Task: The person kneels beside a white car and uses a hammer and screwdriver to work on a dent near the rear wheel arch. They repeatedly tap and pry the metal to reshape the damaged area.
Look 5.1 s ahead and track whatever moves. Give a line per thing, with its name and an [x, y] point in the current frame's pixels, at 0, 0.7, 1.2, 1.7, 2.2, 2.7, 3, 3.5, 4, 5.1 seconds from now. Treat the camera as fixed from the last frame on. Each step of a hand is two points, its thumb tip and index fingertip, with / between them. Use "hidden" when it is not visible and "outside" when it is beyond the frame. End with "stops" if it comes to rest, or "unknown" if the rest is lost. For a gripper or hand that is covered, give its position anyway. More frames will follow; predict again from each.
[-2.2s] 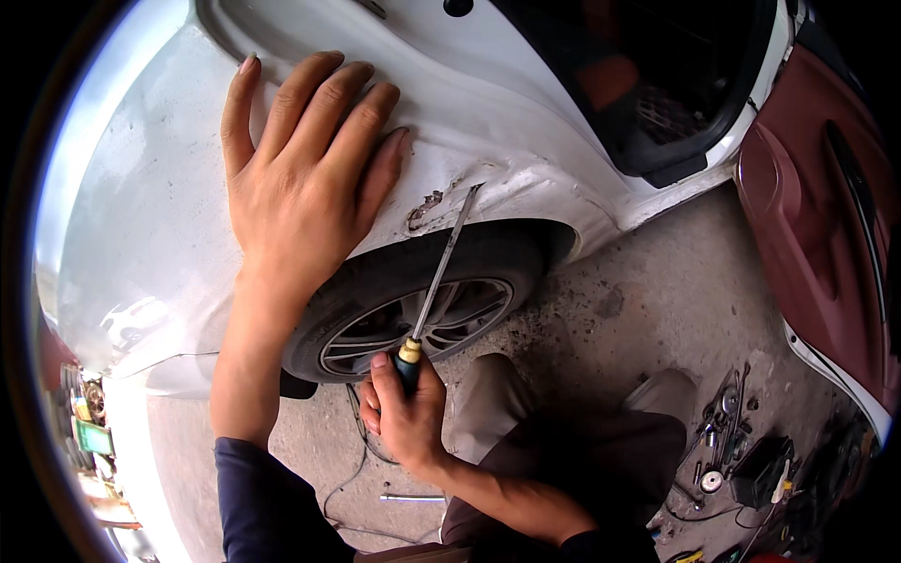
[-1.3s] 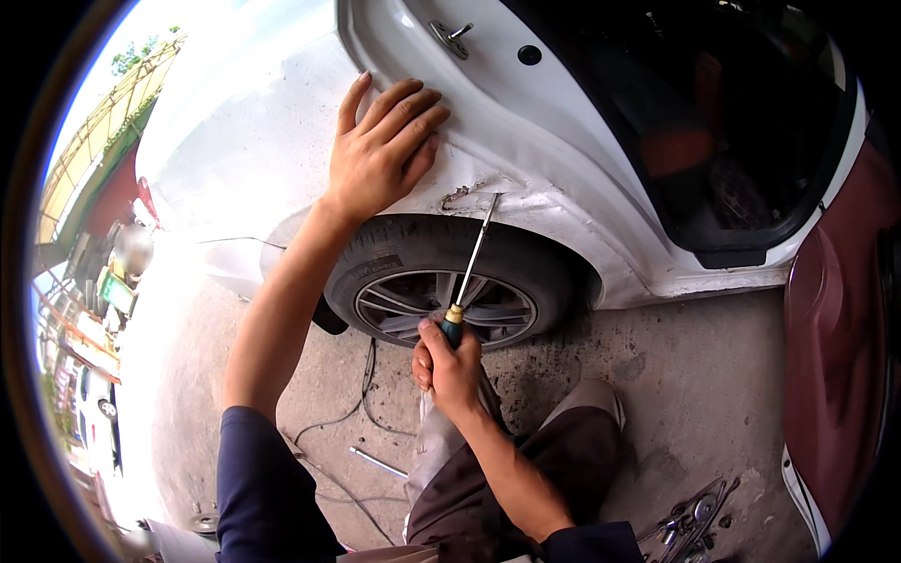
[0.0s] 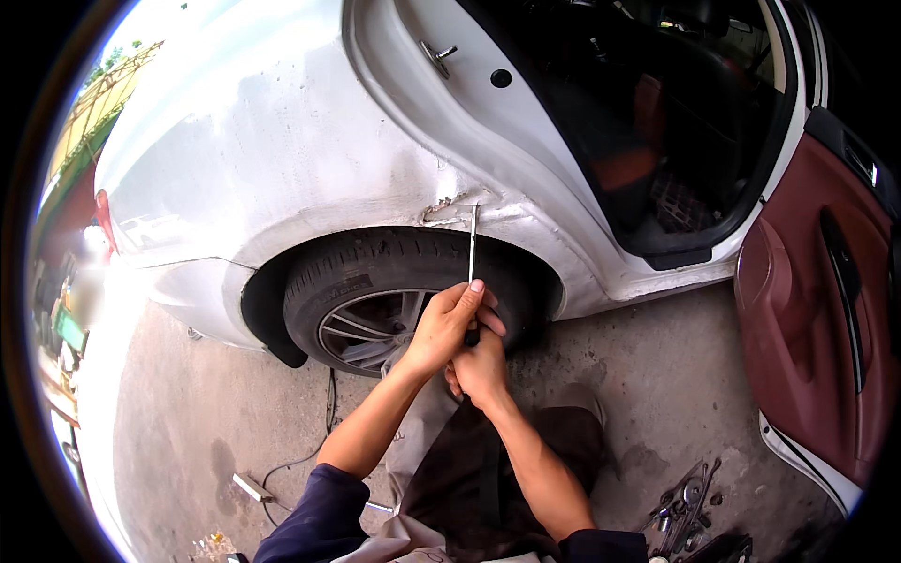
green-handled flathead screwdriver: [472, 286] [469, 281] [468, 275] [464, 269] [464, 273] [465, 287] [461, 283] [459, 271] [453, 280] [448, 270]
left hand: [475, 279]/[489, 301] [472, 279]/[475, 308] [471, 270]/[472, 298] [465, 268]/[466, 292] [465, 270]/[470, 295] [461, 282]/[471, 310] [463, 282]/[467, 308] [459, 271]/[463, 296] [454, 280]/[464, 308] [445, 269]/[448, 289]
right hand: [444, 331]/[451, 337] [443, 328]/[454, 318] [442, 312]/[451, 311] [436, 309]/[448, 302] [445, 312]/[456, 310] [443, 333]/[454, 323] [438, 325]/[448, 311] [437, 312]/[447, 307] [434, 335]/[446, 330] [429, 298]/[442, 289]

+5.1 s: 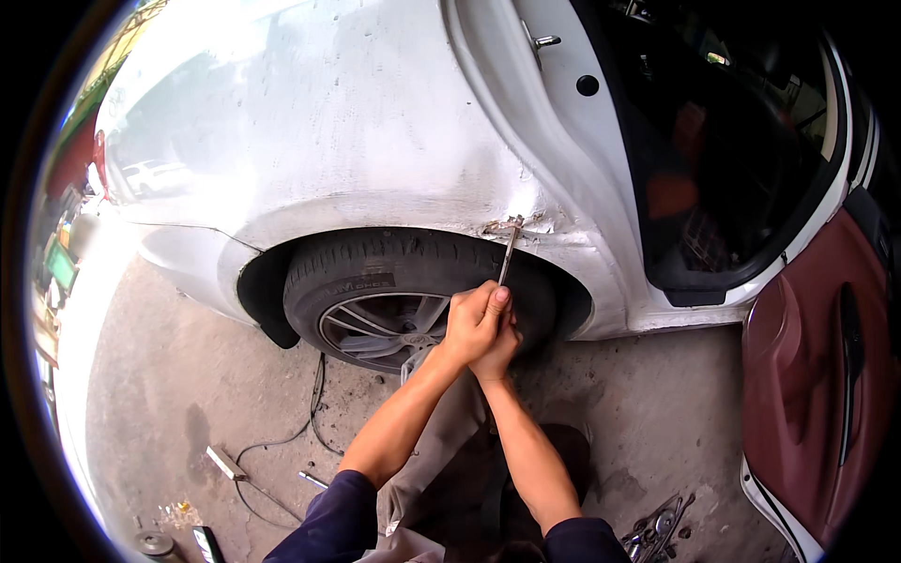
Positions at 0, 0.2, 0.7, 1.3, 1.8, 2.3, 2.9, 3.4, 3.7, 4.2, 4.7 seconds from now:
green-handled flathead screwdriver: [501, 283] [508, 292] [518, 269] [511, 271] [503, 259] [491, 276] [490, 295] [503, 297] [509, 276] [514, 277] [521, 269]
left hand: [506, 286]/[502, 307] [509, 297]/[510, 324] [521, 264]/[527, 292] [510, 260]/[520, 289] [498, 221]/[514, 257] [489, 275]/[504, 290] [488, 289]/[502, 314] [502, 303]/[516, 318] [507, 274]/[518, 298] [512, 263]/[524, 290] [518, 254]/[527, 275]
right hand: [471, 309]/[485, 300] [474, 335]/[488, 326] [505, 293]/[508, 295] [502, 290]/[504, 293] [493, 271]/[499, 268] [470, 295]/[488, 290] [472, 310]/[490, 296] [481, 304]/[496, 308] [496, 299]/[504, 302] [510, 298]/[517, 301] [514, 272]/[523, 278]

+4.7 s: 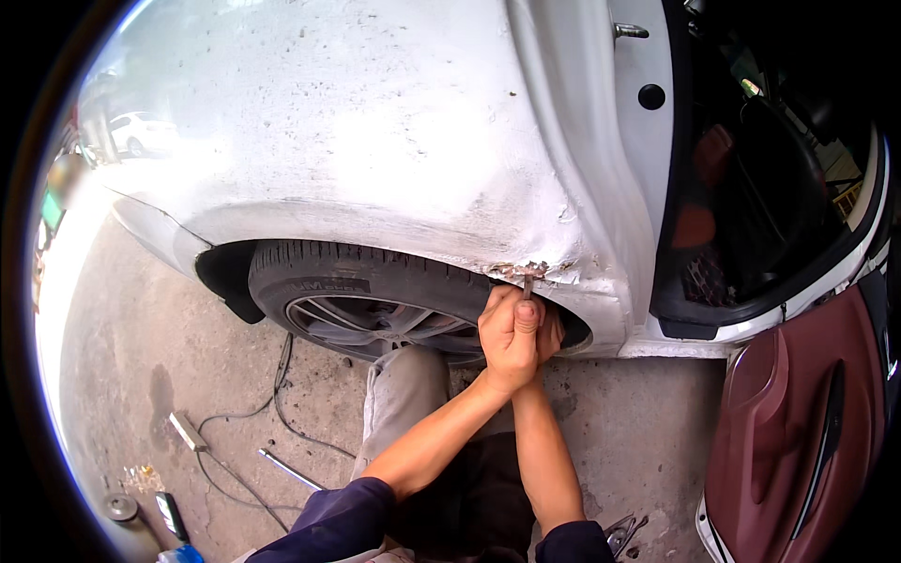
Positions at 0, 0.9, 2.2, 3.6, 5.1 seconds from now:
green-handled flathead screwdriver: [528, 307] [535, 303] [547, 367] [590, 369] [570, 391]
left hand: [531, 299]/[535, 318] [540, 302]/[546, 320] [557, 350]/[563, 371] [609, 370]/[561, 387] [602, 366]/[561, 386]
right hand: [517, 304]/[527, 311] [531, 308]/[543, 311] [548, 440]/[578, 425] [591, 485]/[588, 482] [565, 500]/[567, 503]

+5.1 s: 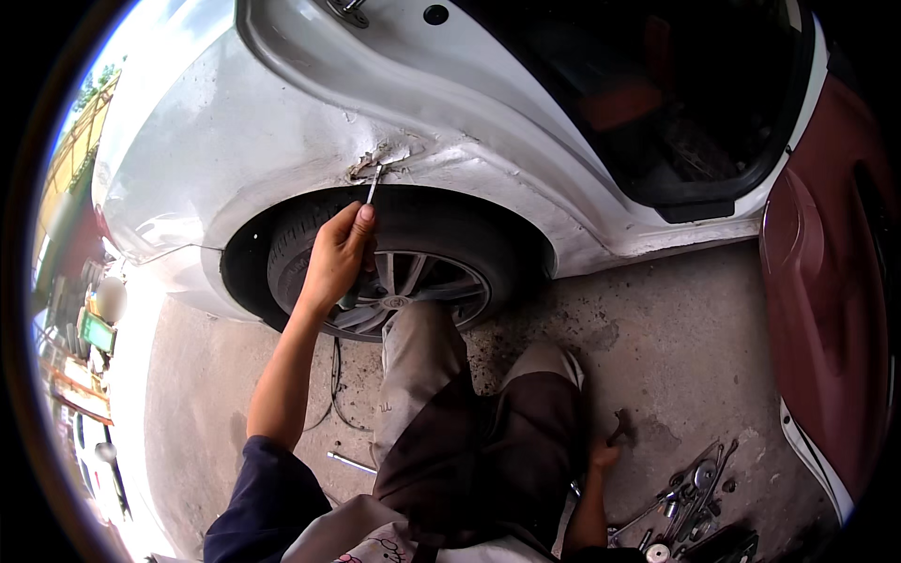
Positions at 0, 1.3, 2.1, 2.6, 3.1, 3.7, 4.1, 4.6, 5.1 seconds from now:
green-handled flathead screwdriver: [363, 228] [314, 230] [314, 241] [320, 260] [349, 349] [351, 364] [355, 362] [348, 359] [339, 307]
steel pick hammer: [611, 443] [366, 268] [361, 342] [363, 287] [378, 323] [338, 355] [288, 360] [368, 281] [453, 279]
left hand: [365, 201]/[367, 231] [321, 220]/[315, 240] [319, 228]/[317, 249] [318, 243]/[334, 272] [348, 342]/[358, 359] [354, 354]/[361, 374] [356, 349]/[363, 369] [347, 346]/[353, 367] [333, 301]/[351, 324]
right hand: [603, 435]/[606, 438] [338, 274]/[353, 289] [325, 317]/[340, 315] [350, 288]/[362, 296] [356, 332]/[377, 338] [296, 300]/[329, 302] [249, 313]/[296, 305] [358, 291]/[386, 292] [435, 277]/[450, 308]

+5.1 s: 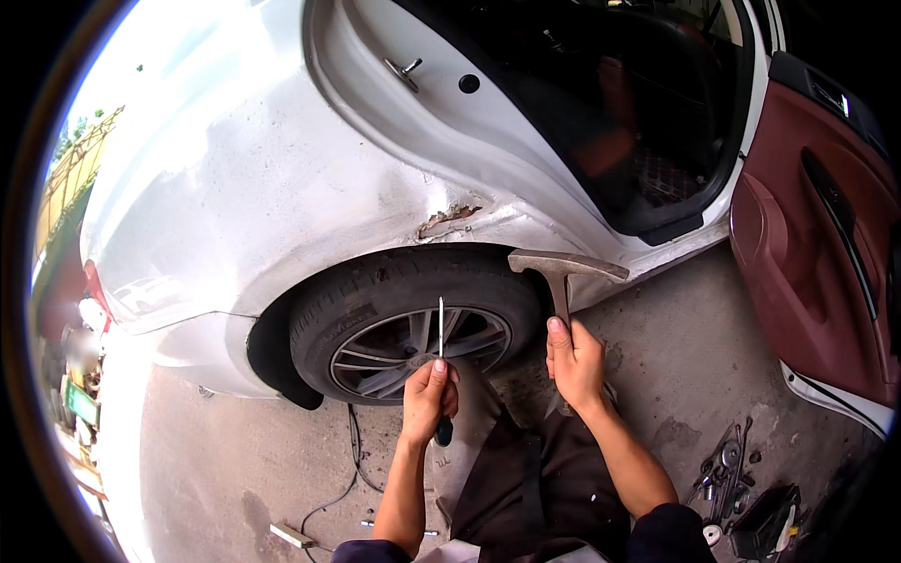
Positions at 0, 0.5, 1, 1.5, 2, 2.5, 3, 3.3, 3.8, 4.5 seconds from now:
green-handled flathead screwdriver: [442, 366] [441, 349] [453, 354] [434, 364] [385, 427] [488, 430] [573, 423] [524, 471] [514, 487] [500, 506]
steel pick hammer: [562, 321] [548, 283] [642, 187] [580, 163] [486, 275] [550, 344] [584, 383] [535, 467] [525, 481] [512, 497]
left hand: [438, 360]/[454, 381] [435, 345]/[456, 364] [449, 350]/[468, 371] [430, 362]/[450, 382] [391, 424]/[415, 438] outside/[556, 548] [583, 391]/[586, 388] [549, 444]/[552, 450] [535, 509]/[542, 510] [520, 487]/[524, 486]
right hand: [550, 321]/[558, 347] [531, 275]/[527, 284] [644, 166]/[616, 201] [566, 163]/[575, 204] [490, 281]/[506, 311] [533, 536]/[532, 533] [811, 370]/[803, 370] [837, 437]/[835, 424] [490, 479]/[490, 468] [638, 431]/[636, 424]

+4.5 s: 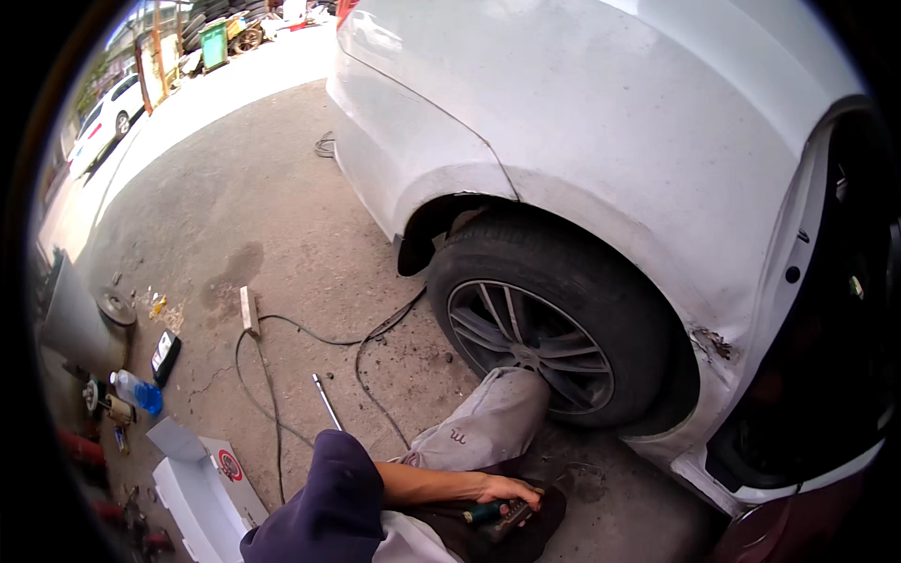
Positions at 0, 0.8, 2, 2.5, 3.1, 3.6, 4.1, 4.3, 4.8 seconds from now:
green-handled flathead screwdriver: [504, 505] [538, 455] [587, 508] [596, 520] [653, 473] [717, 382] [765, 352] [771, 342] [750, 339]
steel pick hammer: [521, 510] [551, 457] [618, 490] [629, 519] [650, 518] [623, 513] [630, 531] [627, 528] [605, 515]
white rear car door with maroon lining: [802, 528] [843, 490] [799, 368] stops
left hand: [539, 510]/[538, 511] [561, 456]/[563, 461] [606, 517]/[608, 503] [612, 537]/[606, 519] [663, 473]/[648, 487] [730, 383]/[711, 393] [763, 360]/[760, 354] [769, 356]/[765, 350] [751, 354]/[750, 343]
right hand: [660, 557]/[652, 550] outside [615, 487]/[616, 489] [632, 515]/[625, 512] [656, 512]/[646, 507] [631, 506]/[619, 501] [637, 525]/[627, 520] [624, 531]/[619, 520] [604, 513]/[599, 505]

